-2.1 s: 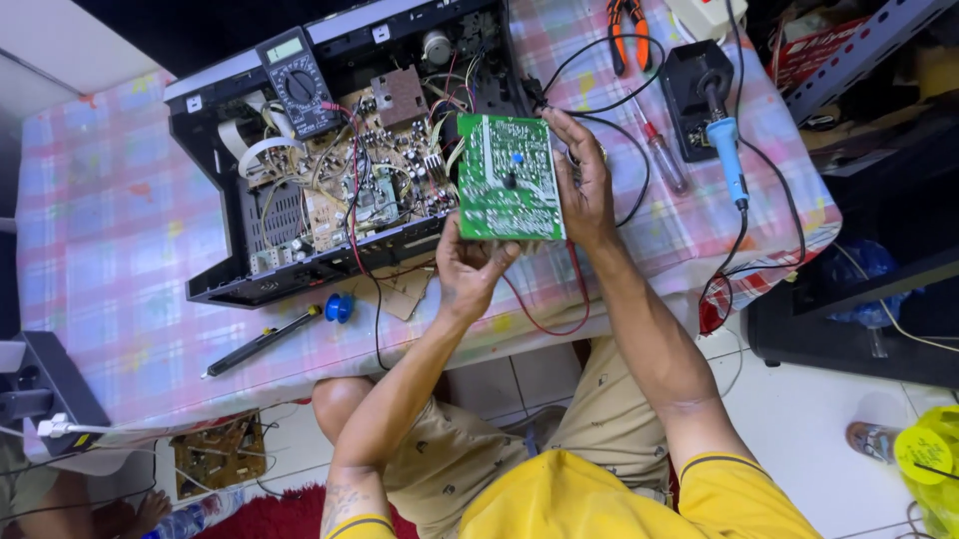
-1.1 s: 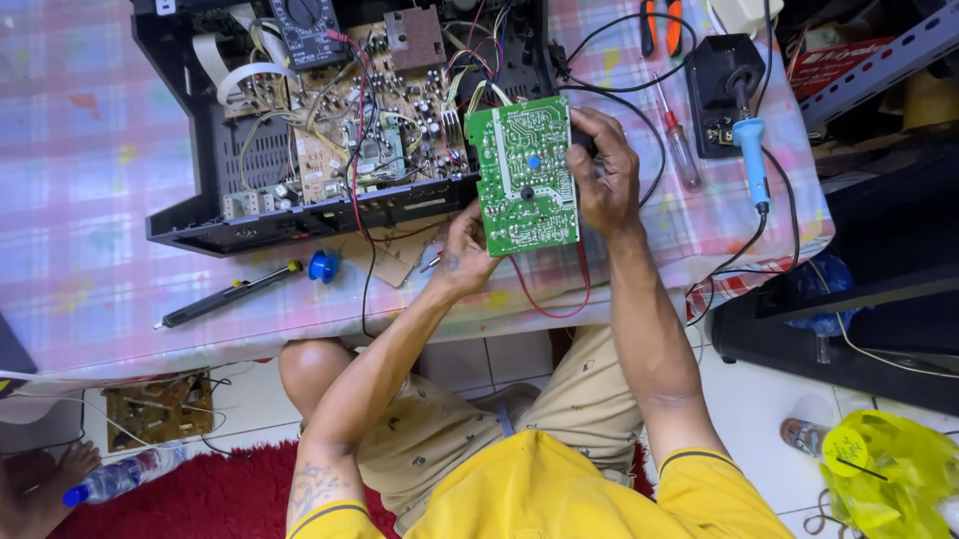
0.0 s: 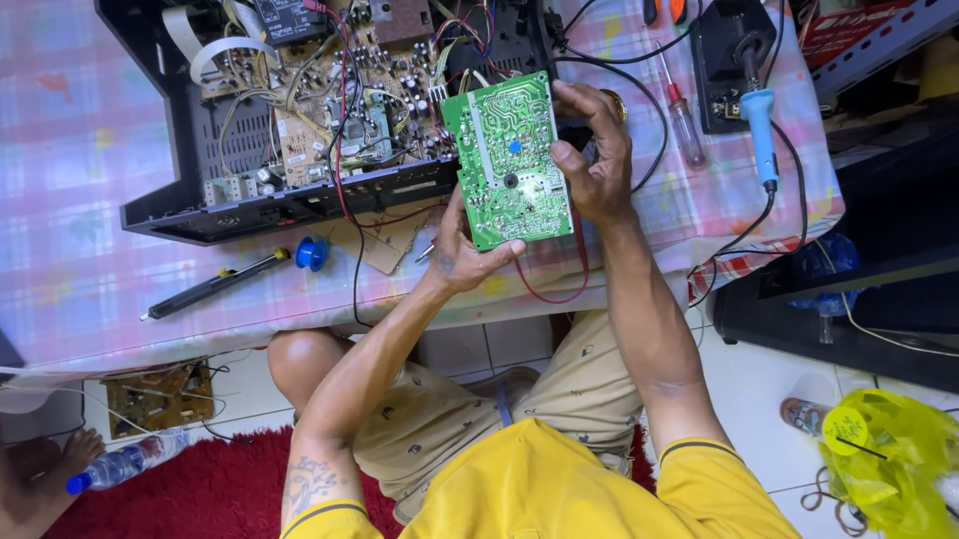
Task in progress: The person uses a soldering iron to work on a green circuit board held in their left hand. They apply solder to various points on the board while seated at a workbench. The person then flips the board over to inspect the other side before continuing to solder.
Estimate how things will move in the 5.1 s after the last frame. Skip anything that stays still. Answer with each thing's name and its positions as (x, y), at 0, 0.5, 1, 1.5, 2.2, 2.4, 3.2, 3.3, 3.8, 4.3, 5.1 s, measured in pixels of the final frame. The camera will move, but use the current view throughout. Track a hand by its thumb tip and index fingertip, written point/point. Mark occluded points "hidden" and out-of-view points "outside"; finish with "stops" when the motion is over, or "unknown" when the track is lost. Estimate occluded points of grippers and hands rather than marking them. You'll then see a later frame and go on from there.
green circuit board: (508, 160) (514, 155) (517, 134) (532, 108) (658, 80) (652, 92) (595, 86) (596, 85) (639, 47) (638, 35) (602, 64)
left hand: (520, 239)/(489, 171) (507, 234)/(470, 164) (502, 222)/(454, 154) (494, 185)/(468, 114) (661, 179)/(639, 88) (658, 182)/(619, 96) (601, 159)/(549, 57) (612, 155)/(553, 52) (708, 108)/outside (702, 89)/outside (582, 69)/(588, 1)
right hand: (559, 144)/(557, 90) (566, 146)/(558, 103) (570, 127)/(573, 79) (602, 107)/(575, 66) (689, 75)/(652, 48) (684, 89)/(645, 67) (638, 92)/(596, 90) (641, 86)/(603, 79) (642, 92)/(621, 59) (667, 92)/(649, 51) (612, 88)/(606, 60)

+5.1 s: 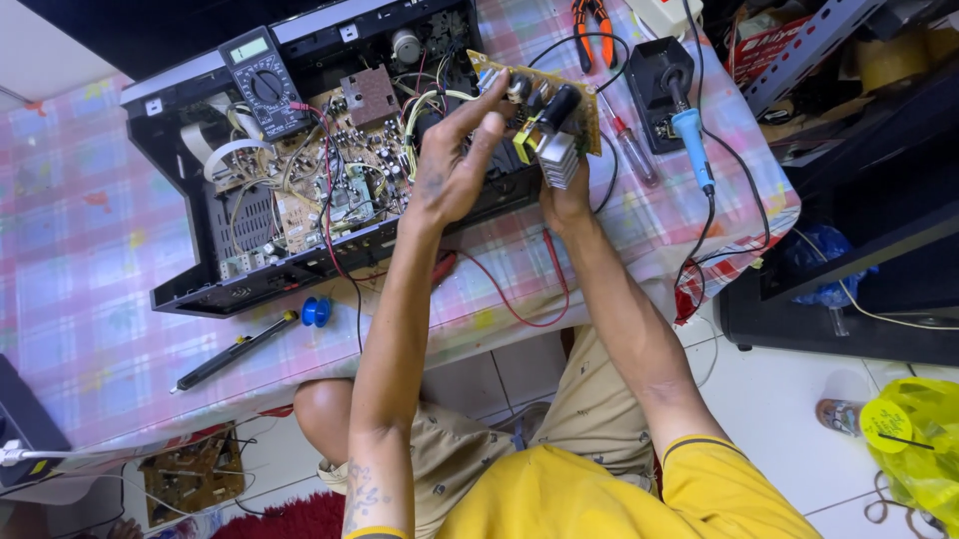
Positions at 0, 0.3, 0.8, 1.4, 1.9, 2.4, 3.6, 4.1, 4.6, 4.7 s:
green circuit board: (542, 114) (522, 141) (497, 169) (491, 187) (489, 220) stops
left hand: (495, 123)/(500, 71) (473, 144)/(483, 94) (466, 214)/(449, 164) (461, 231)/(446, 182) (455, 242)/(459, 197) (461, 246)/(458, 201) stops
right hand: (555, 132)/(545, 110) (556, 133)/(521, 106) (547, 165)/(529, 115) (538, 195)/(526, 133) (515, 195)/(499, 158) (512, 193)/(497, 162) (509, 194)/(493, 165) (509, 194)/(494, 167) (509, 193)/(504, 180) (509, 192)/(511, 187)

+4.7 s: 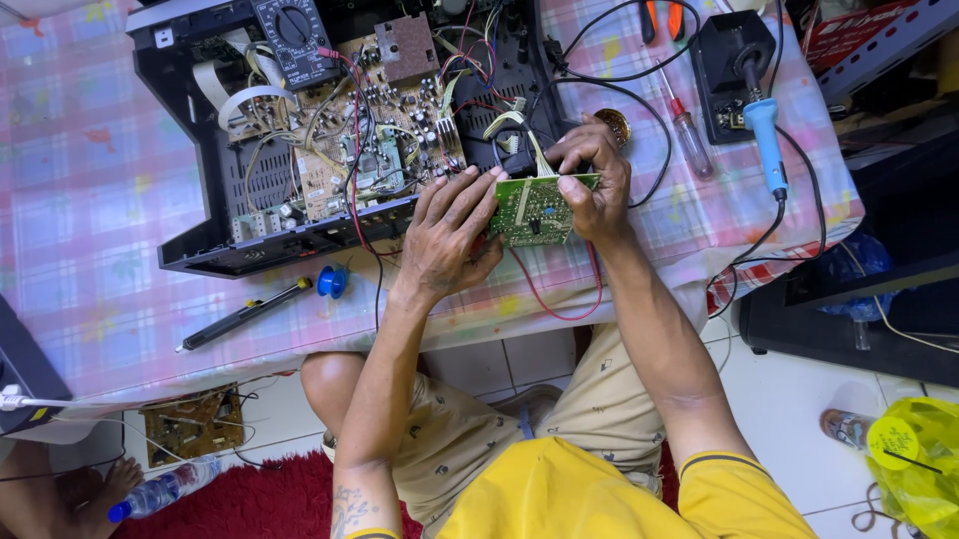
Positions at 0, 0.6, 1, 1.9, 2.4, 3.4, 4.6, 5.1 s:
green circuit board: (536, 210) (538, 210) (563, 197) (504, 81) (483, 56) (494, 69) (507, 90) (547, 123)
left hand: (503, 232)/(509, 183) (514, 244)/(509, 183) (549, 269)/(524, 204) (472, 102)/(477, 74) (422, 89)/(433, 114) (451, 99)/(472, 89) (480, 120)/(473, 81) (536, 190)/(508, 112)
right hand: (562, 179)/(561, 171) (565, 171)/(568, 172) (615, 142)/(614, 149) (609, 85)/(576, 58) (566, 115)/(550, 82) (582, 104)/(566, 55) (583, 154)/(576, 149) (585, 147)/(585, 121)

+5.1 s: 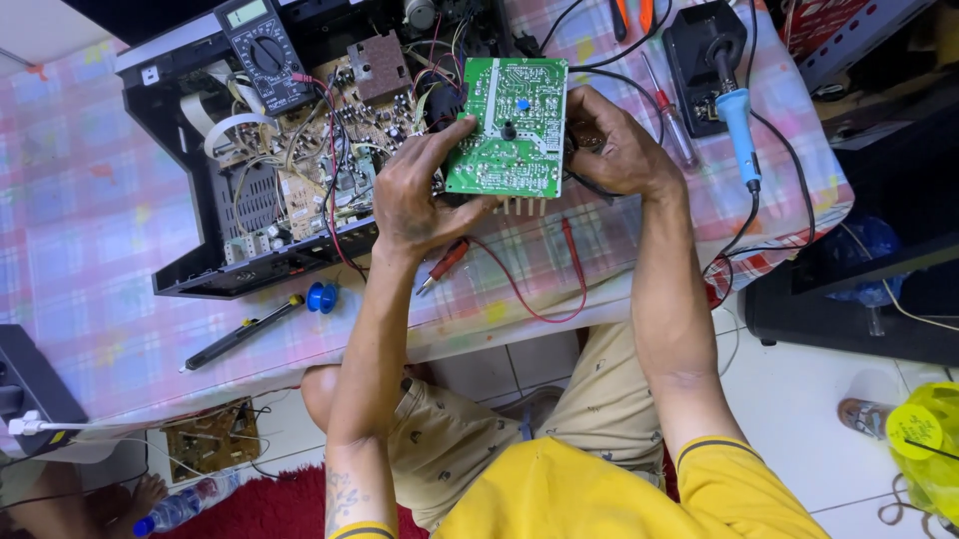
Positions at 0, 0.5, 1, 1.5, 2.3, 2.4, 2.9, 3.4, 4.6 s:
green circuit board: (508, 129) (531, 142) (521, 163) (509, 169) (514, 173) (510, 174) (512, 165) (518, 168) (517, 171)
left hand: (501, 196)/(467, 122) (513, 227)/(486, 150) (508, 242)/(485, 177) (490, 226)/(466, 170) (501, 241)/(469, 178) (511, 249)/(463, 176) (516, 248)/(460, 172) (521, 249)/(465, 170) (509, 248)/(461, 178)
right hand: (550, 149)/(549, 124) (548, 160)/(542, 105) (603, 127)/(583, 133) (559, 162)/(575, 148) (545, 156)/(525, 120) (550, 157)/(524, 112) (548, 129)/(545, 127) (553, 136)/(529, 87) (582, 125)/(533, 86)

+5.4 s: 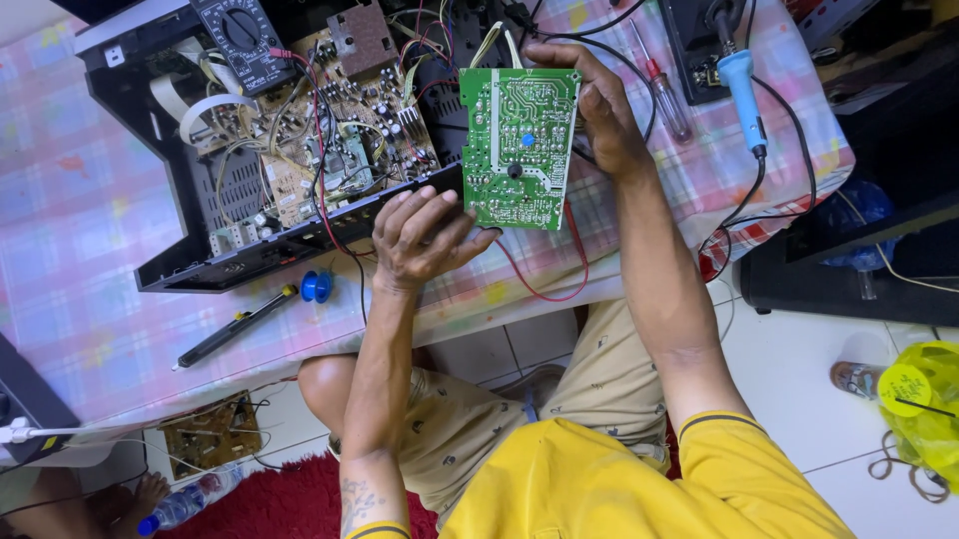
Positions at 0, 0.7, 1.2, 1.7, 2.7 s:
green circuit board: (517, 148) (524, 130) (516, 136) stops
blue-handled soldering iron: (736, 73) (736, 73) (736, 73) (743, 75) (665, 307)
left hand: (499, 231)/(471, 217) (502, 219)/(495, 201) (499, 221)/(489, 191) stops
right hand: (590, 93)/(534, 54) (576, 94)/(537, 51) (621, 53)/(601, 6) (753, 92)/(766, 74) (662, 322)/(676, 300)

